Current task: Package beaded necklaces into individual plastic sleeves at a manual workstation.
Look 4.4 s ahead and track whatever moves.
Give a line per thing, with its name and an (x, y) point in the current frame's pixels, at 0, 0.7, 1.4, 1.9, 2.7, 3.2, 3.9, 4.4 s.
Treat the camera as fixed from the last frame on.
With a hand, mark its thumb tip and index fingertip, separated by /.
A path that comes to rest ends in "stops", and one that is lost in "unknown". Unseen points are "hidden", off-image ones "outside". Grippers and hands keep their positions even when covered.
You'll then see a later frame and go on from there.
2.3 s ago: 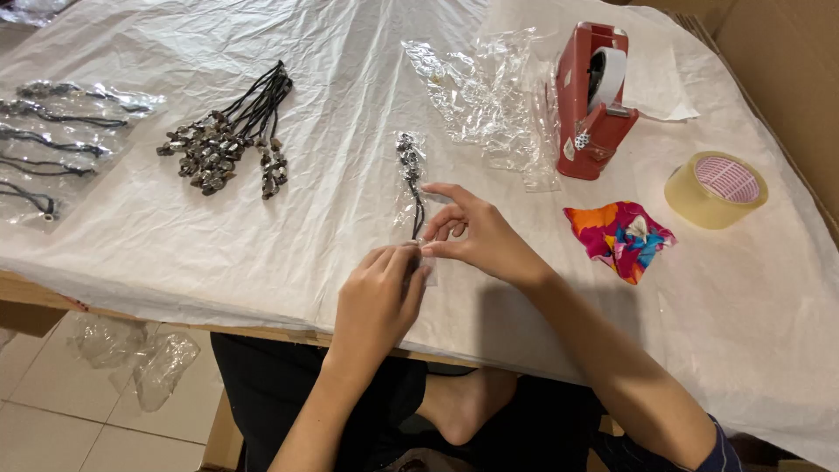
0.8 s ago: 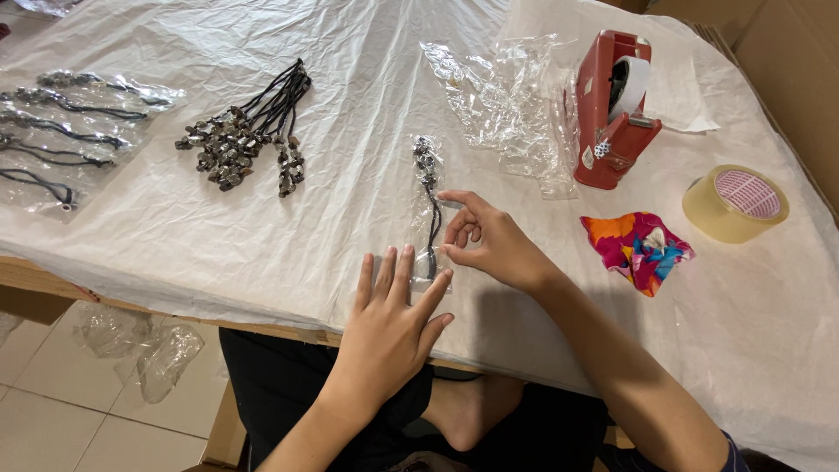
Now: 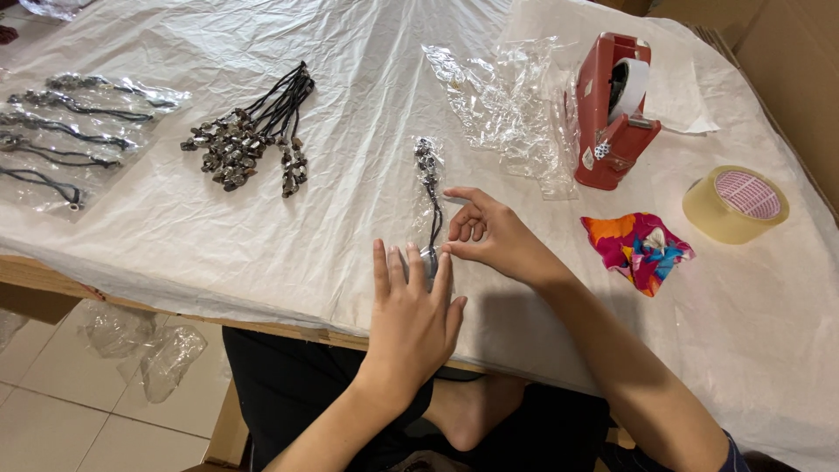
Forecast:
right hand: (442, 249)/(440, 195) (451, 242)/(446, 190) (435, 235)/(425, 207) (440, 226)/(441, 230) (429, 238)/(429, 239) (425, 240)/(436, 224) (423, 226)/(435, 216) (428, 225)/(438, 217)

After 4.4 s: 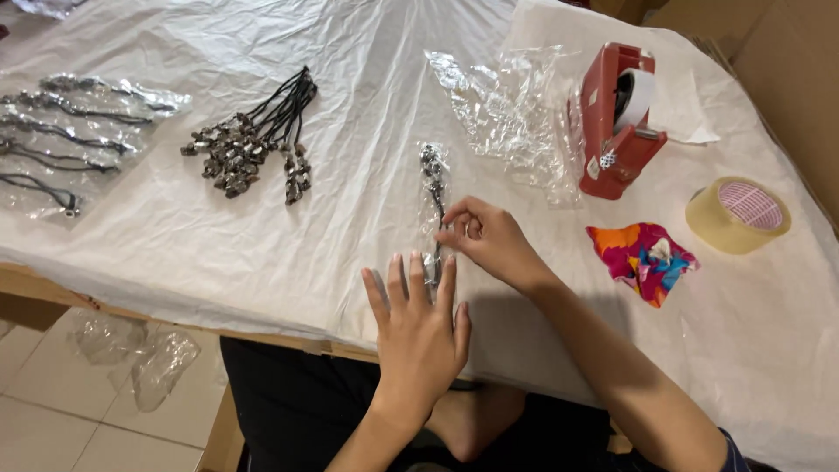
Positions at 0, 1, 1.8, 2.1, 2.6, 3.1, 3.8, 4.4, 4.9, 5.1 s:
beaded necklace in clear plastic sleeve: (435, 212) (447, 289) (446, 318) (387, 337) outside outside outside outside outside outside
left hand: (464, 304)/(450, 258) (409, 397)/(416, 375) (412, 354)/(384, 289) (382, 321)/(341, 269) outside outside outside (58, 160)/(47, 147) (51, 172)/(44, 149) outside
right hand: (436, 235)/(444, 227) (494, 229)/(446, 203) (459, 244)/(454, 210) (443, 237)/(428, 214) (433, 258)/(418, 247) (431, 268)/(418, 256) (431, 265)/(417, 261) stops

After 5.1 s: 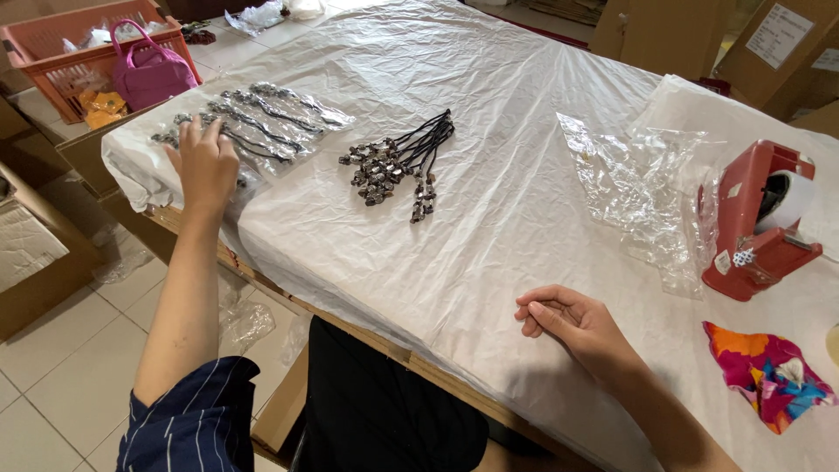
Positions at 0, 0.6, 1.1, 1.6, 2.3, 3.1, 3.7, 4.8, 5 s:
beaded necklace in clear plastic sleeve: (184, 149) (190, 150) (192, 152) (192, 152) (222, 168) (266, 179) stops
left hand: (224, 140)/(221, 117) (258, 147)/(247, 136) (274, 150)/(276, 128) (272, 155)/(303, 123) (245, 149)/(249, 122) (273, 144)/(284, 136) (327, 133)/(328, 121) (586, 247)/(618, 211) (606, 245)/(619, 230)
right hand: (534, 308)/(519, 303) (535, 309)/(521, 303) (535, 309)/(521, 303) (533, 310)/(519, 304) (529, 314)/(515, 310) (531, 311)/(518, 305) (526, 312)/(512, 305) (630, 261)/(641, 238) (617, 262)/(631, 239)

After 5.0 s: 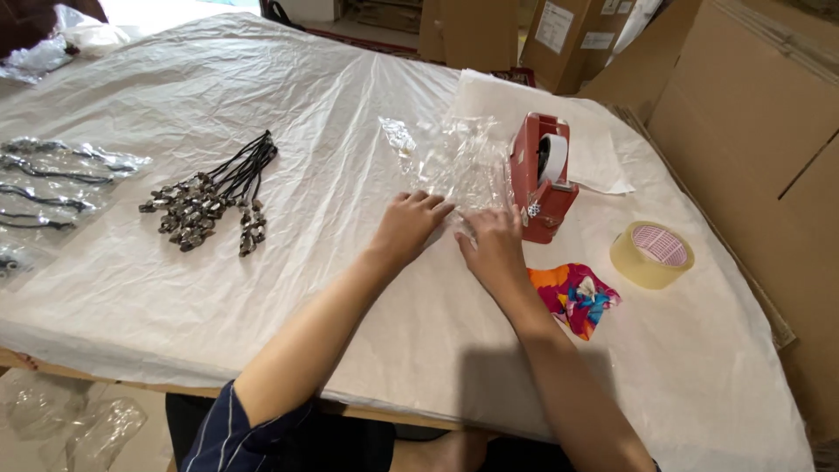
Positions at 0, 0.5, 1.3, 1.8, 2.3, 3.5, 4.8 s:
empty clear plastic sleeve: (456, 210) (433, 179) (394, 187) (394, 192) (371, 202) (408, 250) (395, 212)
left hand: (443, 226)/(450, 209) (396, 147)/(392, 136) (330, 126)/(336, 134) (329, 134)/(334, 139) (321, 139)/(322, 144) (401, 160)/(401, 160) (410, 196)/(412, 182)
right hand: (456, 238)/(461, 215) (456, 211)/(503, 167) (441, 227)/(445, 222) (442, 232)/(444, 226) (419, 252)/(419, 246) (395, 256)/(396, 259) (428, 243)/(443, 223)

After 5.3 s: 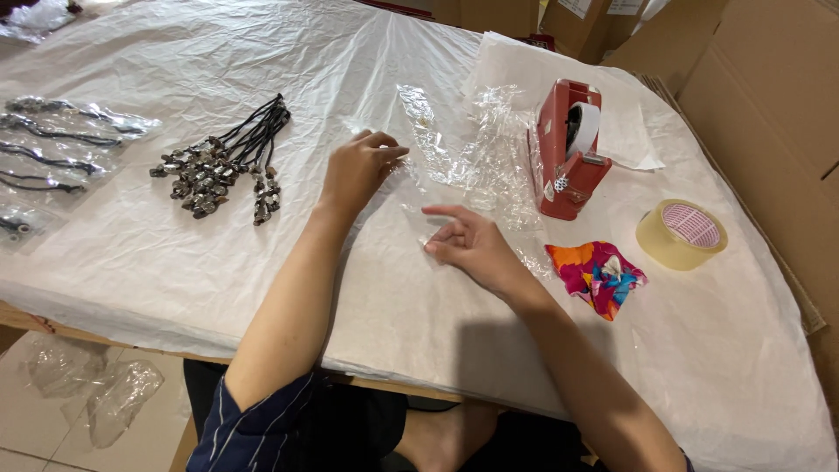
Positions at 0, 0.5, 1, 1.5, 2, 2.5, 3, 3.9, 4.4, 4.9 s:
empty clear plastic sleeve: (400, 190) (404, 201) (404, 189) (405, 181) (393, 185) (397, 179) (402, 173) (403, 177) (399, 178) (412, 177)
left hand: (400, 162)/(405, 155) (416, 195)/(410, 171) (425, 224)/(437, 192) (442, 197)/(440, 197) (440, 191)/(434, 188) (444, 199)/(439, 196) (437, 192)/(433, 188) (437, 193)/(436, 188) (443, 216)/(444, 185) (383, 168)/(395, 123)
right hand: (426, 250)/(428, 208) (417, 263)/(415, 235) (463, 210)/(468, 198) (484, 194)/(487, 187) (467, 216)/(467, 181) (455, 206)/(460, 204) (457, 205)/(471, 197) (456, 209)/(464, 206) (456, 214)/(455, 208) (463, 203)/(463, 197)

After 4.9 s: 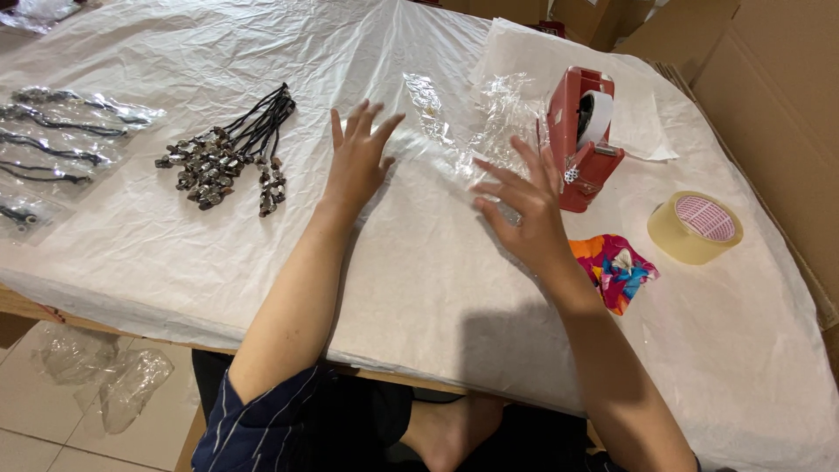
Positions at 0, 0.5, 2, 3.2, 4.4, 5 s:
empty clear plastic sleeve: (419, 170) (407, 122) (376, 133) (344, 118) (332, 122) (315, 111)
beaded necklace with black cord: (271, 176) (271, 176) (307, 99) (458, 147) (441, 181) (415, 188)
left hand: (390, 161)/(402, 115) (411, 122)/(435, 135) (400, 132)/(428, 147) (353, 118)/(386, 130) (302, 103)/(350, 109) (306, 98)/(347, 101)
right hand: (472, 197)/(472, 191) (436, 221)/(431, 187) (316, 16)/(316, 3) (454, 95)/(492, 81) (414, 136)/(410, 112) (394, 148)/(400, 138)

